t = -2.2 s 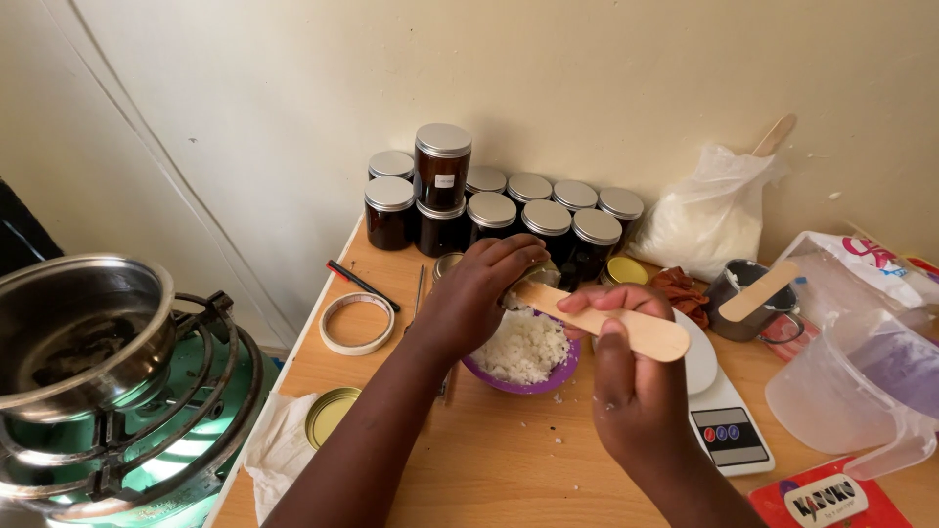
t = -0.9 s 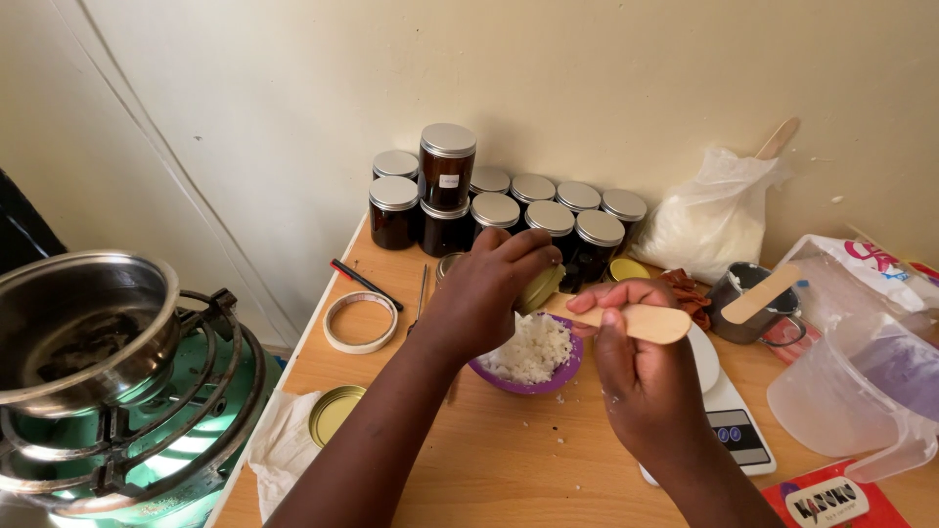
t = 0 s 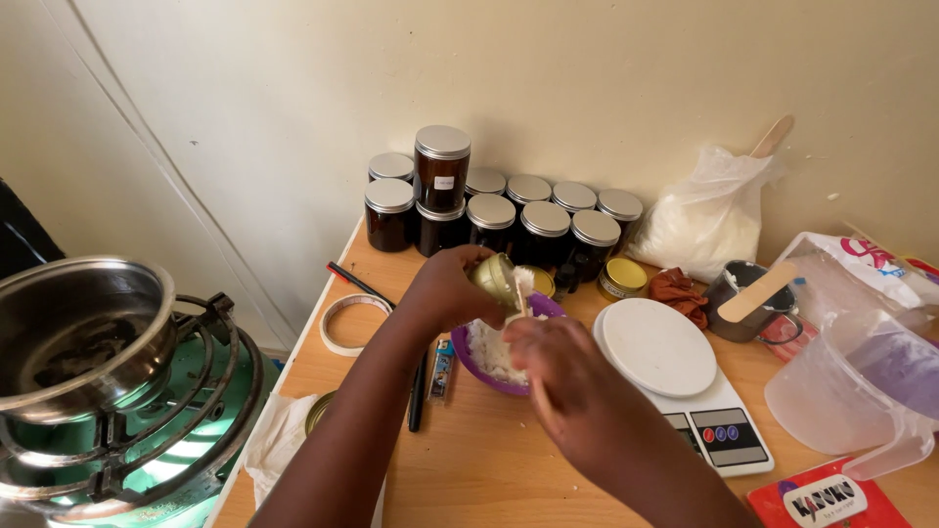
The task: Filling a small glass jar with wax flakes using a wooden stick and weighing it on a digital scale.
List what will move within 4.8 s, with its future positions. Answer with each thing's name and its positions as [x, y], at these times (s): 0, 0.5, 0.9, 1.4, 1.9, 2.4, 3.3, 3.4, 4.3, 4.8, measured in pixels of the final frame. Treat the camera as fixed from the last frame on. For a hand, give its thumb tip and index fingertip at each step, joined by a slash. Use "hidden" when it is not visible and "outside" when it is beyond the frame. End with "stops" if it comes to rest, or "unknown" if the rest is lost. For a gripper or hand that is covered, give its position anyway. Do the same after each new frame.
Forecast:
small glass jar of white wax: [493, 279] [492, 254] [492, 396] [515, 476] [508, 471] [494, 428] [516, 477] stops
flat wooden stick: [533, 352] [607, 301] [600, 299] [646, 280] [647, 293] [564, 361] [555, 412] [570, 409] [551, 435] [556, 416]
left hand: [496, 325]/[500, 271] [492, 302]/[493, 232] [486, 454]/[488, 364] [508, 525]/[517, 441] [506, 524]/[514, 440] [501, 489]/[492, 395] outside/[527, 446] outside/[525, 436] outside/[531, 455] outside/[527, 439]
right hand: [534, 380]/[519, 358] [615, 284]/[615, 292] [606, 287]/[603, 295] [665, 260]/[652, 270] [685, 256]/[669, 274] [574, 330]/[565, 335] [611, 333]/[558, 352] [635, 339]/[581, 358] [580, 402]/[552, 401] [615, 342]/[582, 364]

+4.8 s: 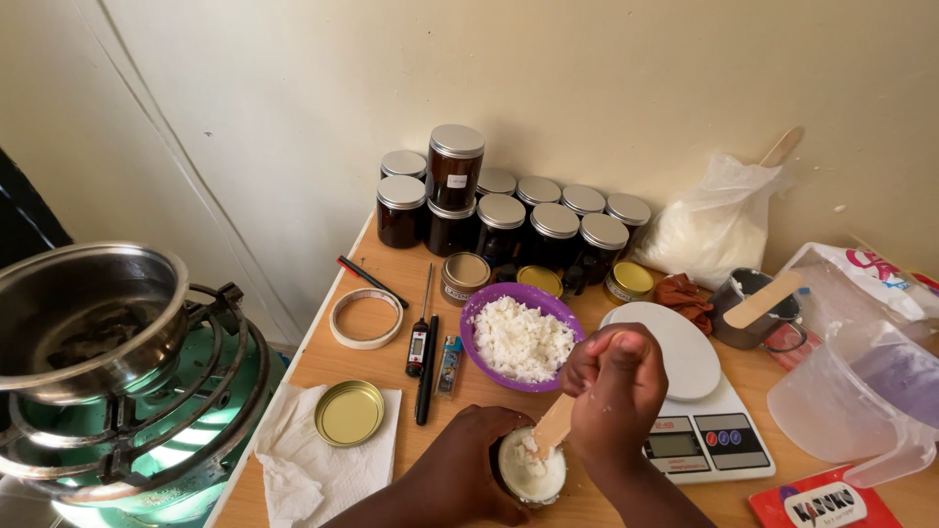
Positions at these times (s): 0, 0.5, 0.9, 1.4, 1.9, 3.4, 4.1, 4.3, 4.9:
flat wooden stick: [568, 408] [569, 401] [598, 398] [569, 428] [564, 415] [594, 412] [566, 432] [560, 434] [568, 410]
left hand: [529, 524]/[534, 433] [534, 523]/[543, 434] [521, 519]/[530, 413] [531, 509]/[528, 459] [516, 519]/[535, 442] [526, 521]/[532, 429] [525, 518]/[532, 447] [525, 519]/[535, 443] [522, 522]/[532, 433]
right hand: [629, 337]/[594, 358] [640, 307]/[608, 334] [683, 322]/[636, 342] [621, 402]/[582, 403] [616, 357]/[581, 377] [664, 356]/[617, 374] [595, 424]/[560, 427] [582, 420]/[552, 422] [626, 343]/[592, 366]

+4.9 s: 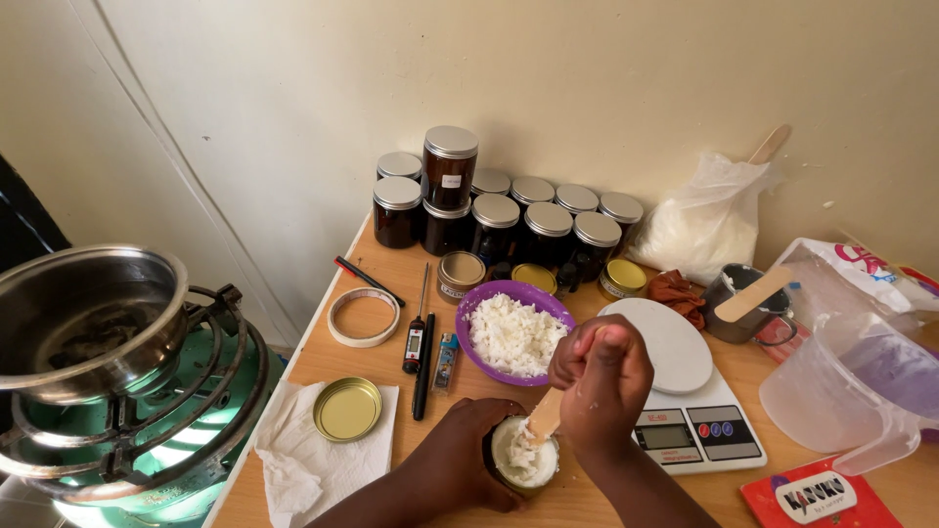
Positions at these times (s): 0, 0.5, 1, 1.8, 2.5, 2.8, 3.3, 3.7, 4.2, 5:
flat wooden stick: [558, 399] [564, 393] [583, 394] [549, 412] [563, 391] [585, 386] [554, 435] [539, 419] [557, 392] [571, 397]
left hand: [516, 511]/[526, 425] [519, 523]/[527, 414] [512, 507]/[526, 414] [514, 509]/[530, 426] [520, 522]/[526, 415] [521, 521]/[524, 406] [522, 498]/[521, 445] [518, 507]/[529, 433] [515, 507]/[526, 423] [516, 504]/[526, 413]
right hand: [612, 332]/[581, 356] [636, 301]/[600, 331] [655, 333]/[610, 354] [586, 361]/[556, 381] [626, 299]/[593, 331] [657, 322]/[613, 343] [557, 437]/[534, 435] [569, 387]/[542, 396] [619, 311]/[586, 338] [636, 354]/[592, 371]

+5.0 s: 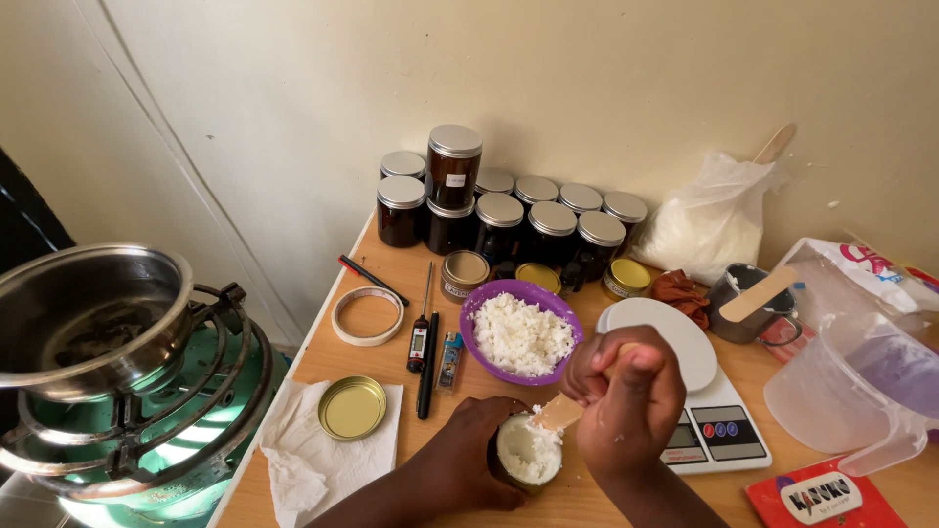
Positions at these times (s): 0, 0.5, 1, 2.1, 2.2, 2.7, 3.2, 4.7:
small glass jar of white wax: [525, 452] [519, 453] [526, 451] [522, 454] [526, 452] [531, 419] [543, 282] [529, 277]
flat wooden stick: [578, 399] [545, 416] [563, 395] [543, 413] [541, 415] [617, 339] [662, 268] [613, 298]
left hand: [520, 505]/[531, 414] [523, 506]/[534, 430] [526, 510]/[531, 420] [523, 502]/[531, 434] [522, 504]/[531, 426] [527, 469]/[534, 384] [520, 299]/[559, 249] [491, 285]/[545, 255]
right hand: [644, 356]/[599, 373] [569, 389]/[545, 399] [626, 303]/[595, 332] [556, 362]/[535, 388] [568, 331]/[547, 362] [657, 275]/[635, 282] [726, 249]/[705, 246] [641, 291]/[637, 295]

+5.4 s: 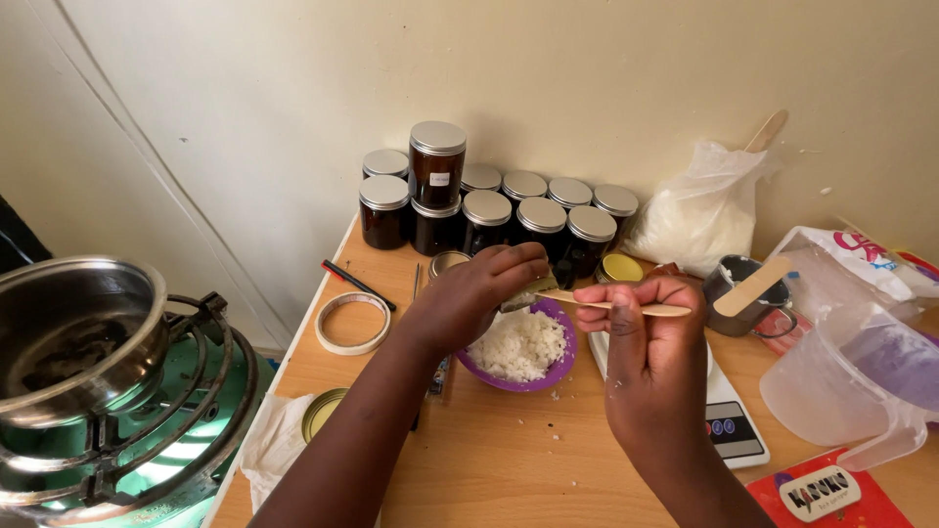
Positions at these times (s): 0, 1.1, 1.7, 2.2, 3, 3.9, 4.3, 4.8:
small glass jar of white wax: [524, 287] [508, 266] [507, 266] [510, 264] [511, 252] [512, 260] [515, 269] [526, 262]
flat wooden stick: [610, 304] [617, 305] [621, 306] [632, 296] [627, 284] [562, 330] [604, 302] [645, 286]
left hand: [493, 291]/[546, 270] [477, 277]/[523, 240] [482, 274]/[524, 241] [486, 276]/[522, 237] [505, 267]/[515, 219] [506, 271]/[524, 229] [490, 275]/[535, 243] [499, 266]/[542, 249]
right hand: [625, 293]/[625, 300] [652, 292]/[655, 291] [657, 288]/[657, 288] [688, 285]/[677, 288] [690, 302]/[667, 296] [575, 358]/[569, 323] [621, 311]/[616, 299] [687, 277]/[669, 279]

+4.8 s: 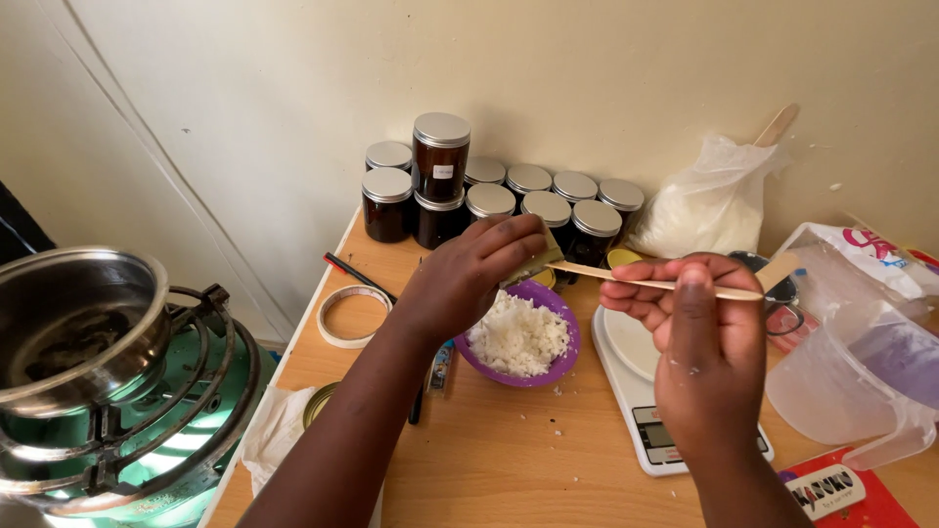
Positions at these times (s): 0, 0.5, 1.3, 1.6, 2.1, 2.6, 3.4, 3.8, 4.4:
small glass jar of white wax: [528, 257] [515, 239] [503, 453] [496, 468] stops
flat wooden stick: [650, 282] [630, 291] [579, 323] [544, 336] [469, 341] [426, 333] [431, 327] [427, 329] [406, 329]
flat wooden stick: [769, 276] [769, 276] [769, 276] [769, 276] [769, 276] [764, 284] [624, 280] [521, 380] [494, 386]
left hand: [501, 260]/[545, 243] [481, 257]/[525, 218] [494, 504]/[489, 421] [536, 399]/[501, 334] [497, 312]/[480, 344] [443, 293]/[474, 305] [443, 295]/[412, 272] [434, 314]/[411, 282] [392, 310]/[387, 292]
right hand: [694, 272]/[675, 275] [675, 277]/[664, 273] [599, 320]/[604, 291] [546, 360]/[549, 303] [704, 300]/[721, 252] [730, 310]/[720, 286] [683, 296]/[629, 287] [543, 446]/[514, 427] [521, 465]/[495, 437]

